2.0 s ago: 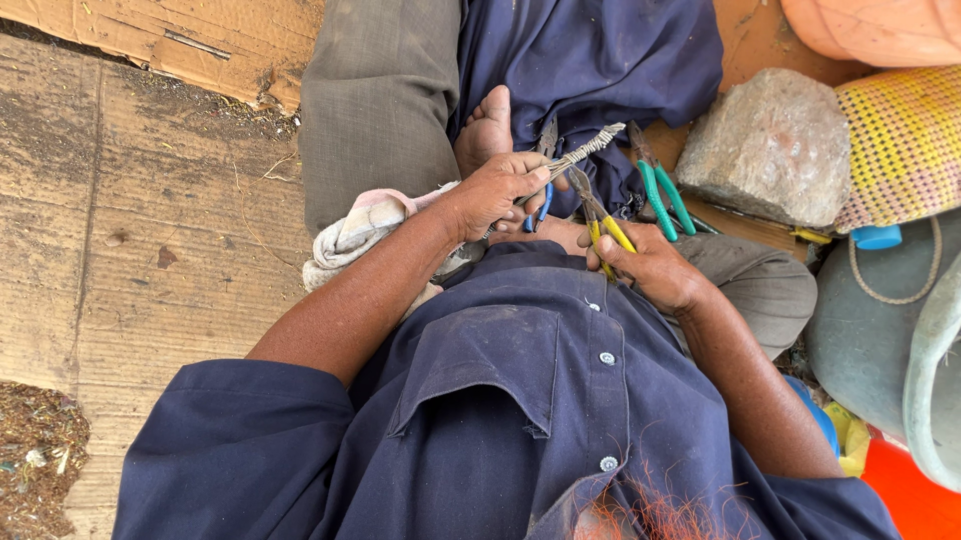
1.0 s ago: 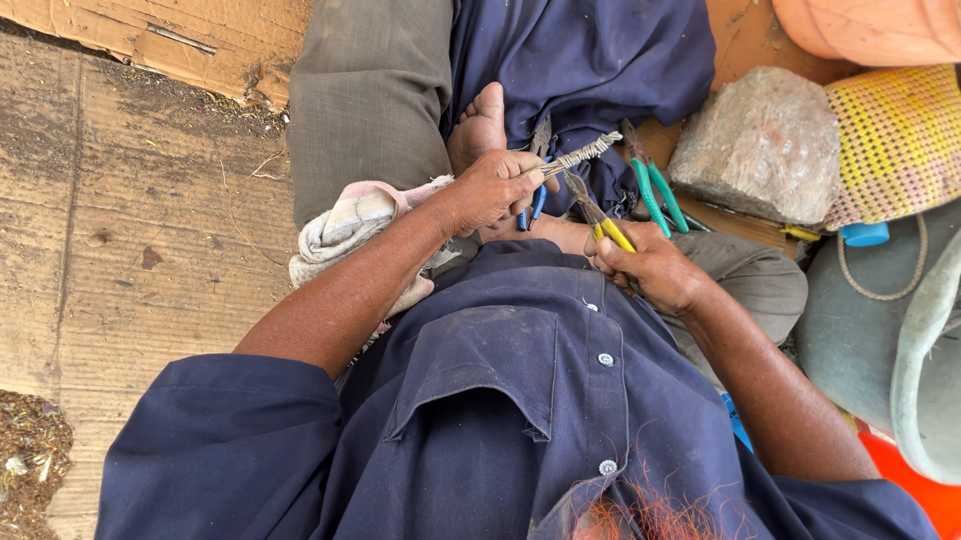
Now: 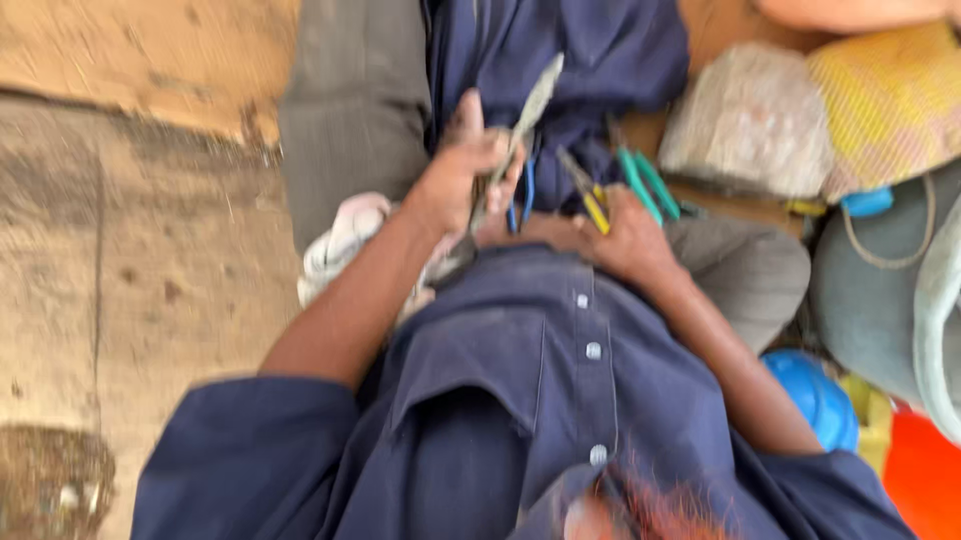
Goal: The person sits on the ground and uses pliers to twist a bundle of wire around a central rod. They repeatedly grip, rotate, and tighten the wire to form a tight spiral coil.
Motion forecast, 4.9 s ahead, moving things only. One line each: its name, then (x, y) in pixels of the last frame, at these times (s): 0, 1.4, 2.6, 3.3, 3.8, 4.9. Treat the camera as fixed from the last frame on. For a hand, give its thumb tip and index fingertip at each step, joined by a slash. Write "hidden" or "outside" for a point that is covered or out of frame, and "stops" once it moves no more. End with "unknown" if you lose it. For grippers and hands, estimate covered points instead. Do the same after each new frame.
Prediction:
coiled wire bundle: (520, 132) (552, 150) (582, 193) (579, 191) (539, 163) (495, 160)
yellow-handled pliers: (587, 193) (566, 192) stops
green-handled pliers: (635, 168) (622, 209) (617, 228) (645, 257) (647, 163) (646, 167)
left hand: (509, 146)/(521, 163) (532, 167)/(547, 188) (567, 206)/(573, 218) (569, 209)/(575, 224) (525, 182)/(536, 196) (492, 165)/(500, 181)
right hand: (584, 232)/(611, 212) (609, 258)/(624, 218) (616, 271)/(632, 251) (637, 306)/(634, 300) (631, 198)/(657, 186) (714, 201)/(708, 190)

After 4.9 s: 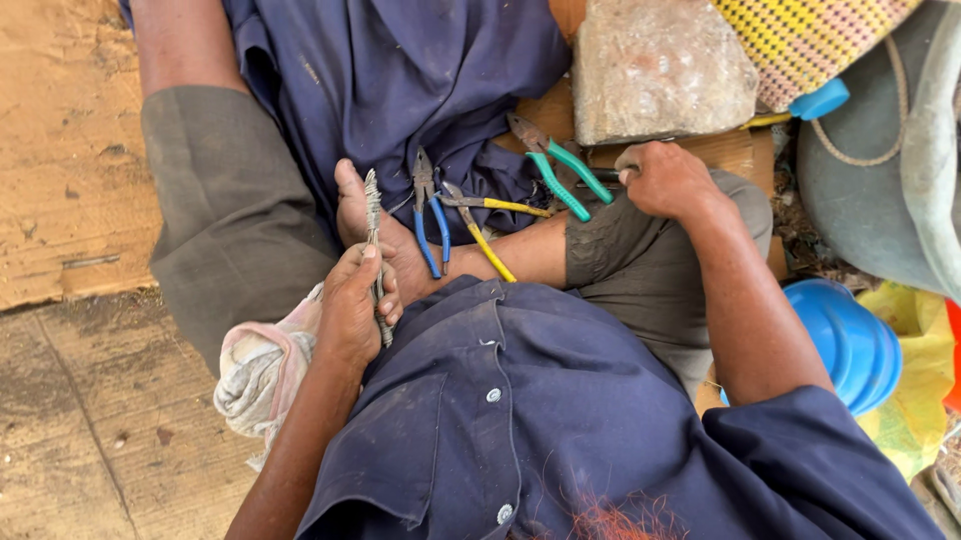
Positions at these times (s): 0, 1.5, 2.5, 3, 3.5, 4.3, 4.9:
coiled wire bundle: (374, 240) (408, 249) (401, 251) (402, 249) (413, 246) (414, 266) (425, 280)
blue-handled screwdriver: hidden (613, 207) (476, 287) (479, 285) (486, 282) (511, 267) (504, 259)
left hand: (371, 247)/(388, 256) (392, 260)/(420, 275) (388, 257)/(413, 277) (389, 256)/(414, 276) (403, 258)/(422, 278) (402, 269)/(414, 294) (410, 281)/(428, 313)
right hand: (626, 177)/(620, 166) (636, 162)/(627, 182) (485, 294)/(462, 271) (491, 292)/(466, 272) (488, 286)/(472, 272) (510, 261)/(503, 258) (507, 253)/(510, 252)

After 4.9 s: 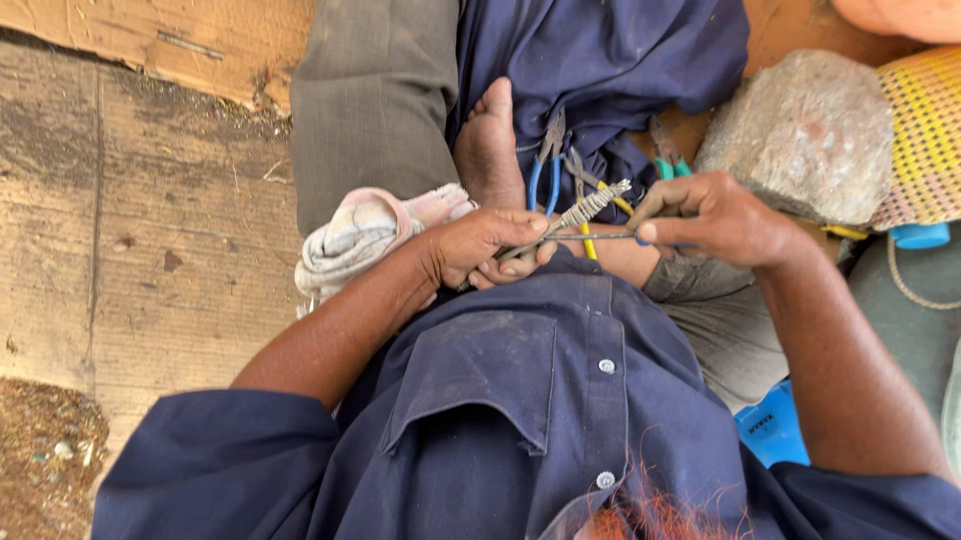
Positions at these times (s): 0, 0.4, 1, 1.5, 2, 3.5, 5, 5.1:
coiled wire bundle: (562, 222) (559, 204) (556, 198) (554, 195) (555, 199) (563, 214) stops
blue-handled screwdriver: (638, 237) (647, 254) (638, 251) (634, 249) (630, 258) (658, 203) (661, 247) (659, 249)
left hand: (546, 217)/(548, 254) (537, 210)/(547, 239) (535, 199)/(545, 231) (534, 197)/(547, 228) (534, 201)/(545, 232) (544, 217)/(539, 252) (556, 225)/(575, 235) (559, 227)/(577, 233)
right hand: (649, 233)/(643, 233) (655, 257)/(648, 247) (646, 251)/(636, 238) (642, 250)/(630, 237) (637, 254)/(623, 240) (653, 203)/(675, 202) (671, 270)/(674, 242) (671, 271)/(672, 244)

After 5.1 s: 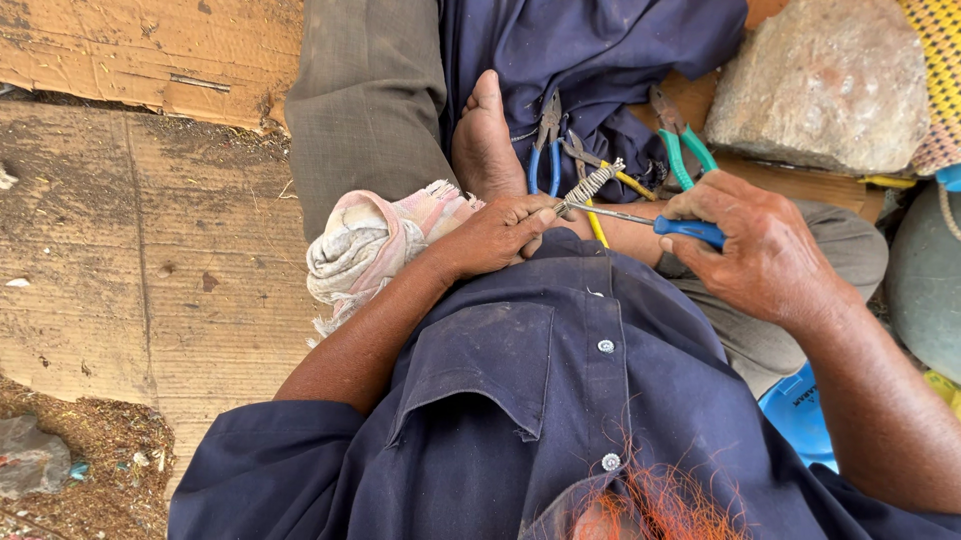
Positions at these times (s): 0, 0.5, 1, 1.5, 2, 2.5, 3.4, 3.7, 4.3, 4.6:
coiled wire bundle: (568, 202) (564, 212) (562, 222) (561, 219) (564, 218) (570, 219) (560, 234) stops
blue-handled screwdriver: (656, 224) (647, 216) (647, 210) (679, 226) (657, 228) (658, 228) (641, 237) (633, 243) (621, 233) (622, 231)
left hand: (557, 212)/(579, 216) (553, 229)/(563, 221) (552, 244)/(544, 248) (547, 246)/(561, 239) (548, 238)/(560, 236) (552, 237)/(560, 223) (539, 252)/(528, 255) (534, 254)/(519, 255) (533, 255)/(518, 255) (537, 252)/(526, 249)
right hand: (671, 244)/(670, 217) (661, 233)/(662, 211) (657, 221)/(661, 209) (695, 234)/(702, 220) (662, 241)/(675, 223) (669, 244)/(672, 219) (630, 270)/(654, 237) (628, 272)/(643, 254) (614, 265)/(638, 235) (613, 259)/(633, 216)

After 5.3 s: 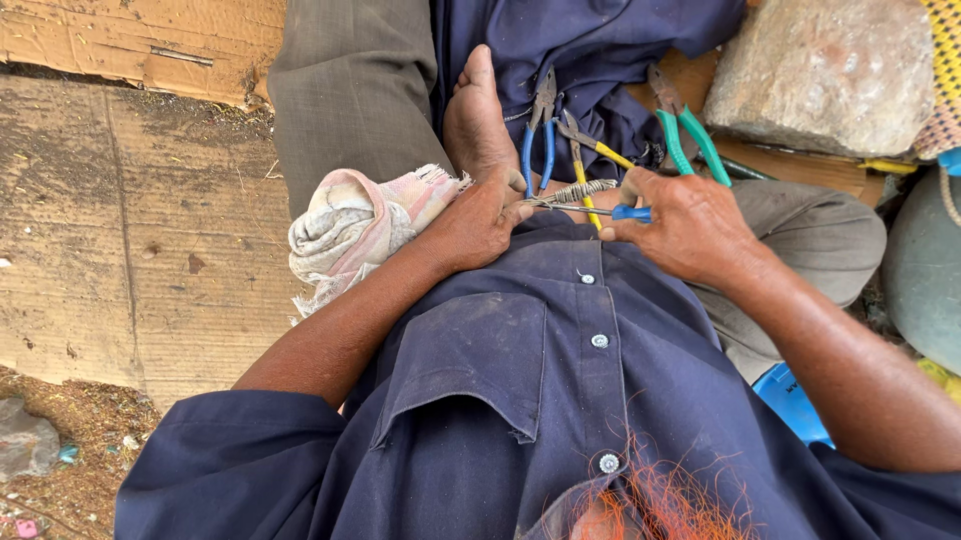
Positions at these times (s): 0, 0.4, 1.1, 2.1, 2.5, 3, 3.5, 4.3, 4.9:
coiled wire bundle: (556, 198) (545, 168) (509, 139) (513, 133) (519, 137) (527, 138) (535, 141) (535, 130) (524, 128)
yellow-handled pliers: (587, 153) (587, 153) (584, 153) (584, 196) (564, 196) (569, 199) (570, 206) (586, 192) (595, 155)
blue-handled screwdriver: (616, 213) (710, 110) (666, 90) stops
left hand: (530, 206)/(518, 187) (527, 183)/(530, 186) (504, 143)/(522, 154) (510, 147)/(532, 131) (516, 154)/(532, 133) (518, 157)/(530, 133) (524, 161)/(536, 136) (520, 153)/(534, 150) (518, 146)/(539, 145)
right hand: (607, 232)/(632, 199) (698, 133)/(732, 116) (569, 214)/(598, 182) (586, 242)/(578, 237) (574, 237)/(570, 230) (569, 234)/(577, 235) (567, 249)/(585, 249) (570, 224)/(585, 224) (582, 197)/(604, 169)

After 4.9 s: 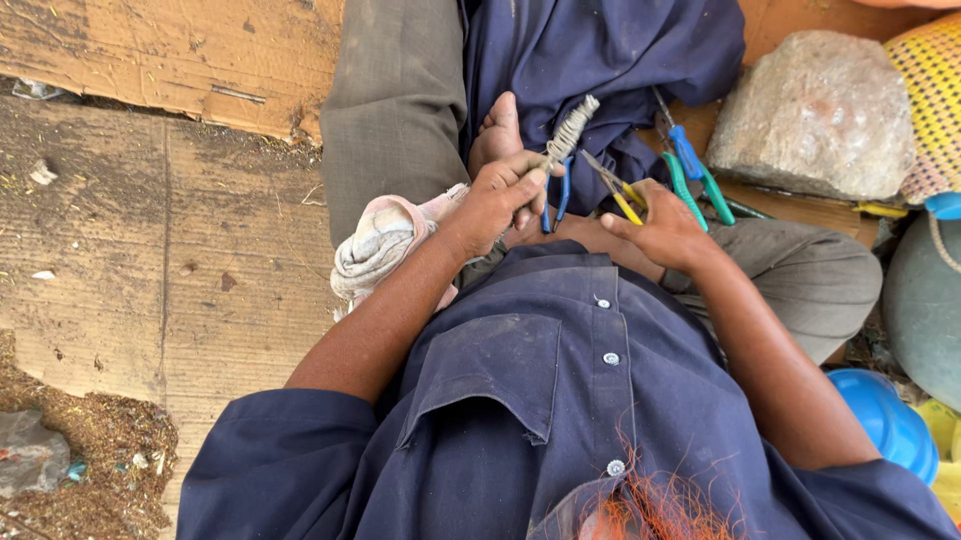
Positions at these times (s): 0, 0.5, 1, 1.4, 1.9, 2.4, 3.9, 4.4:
coiled wire bundle: (551, 159) (596, 220) (607, 223) (604, 212) (611, 169) (626, 248) (609, 174) (606, 229)
left hand: (546, 175)/(565, 175) (578, 231)/(581, 214) (584, 247)/(584, 226) (582, 235)/(578, 219) (598, 185)/(594, 199) (606, 246)/(609, 271) (592, 175)/(579, 208) (589, 224)/(581, 231)
right hand: (603, 226)/(624, 200) (639, 185)/(617, 190) (619, 232)/(627, 231) (618, 223)/(628, 219) (636, 195)/(647, 197) (659, 207)/(656, 193) (628, 207)/(632, 223) (636, 231)/(657, 230)

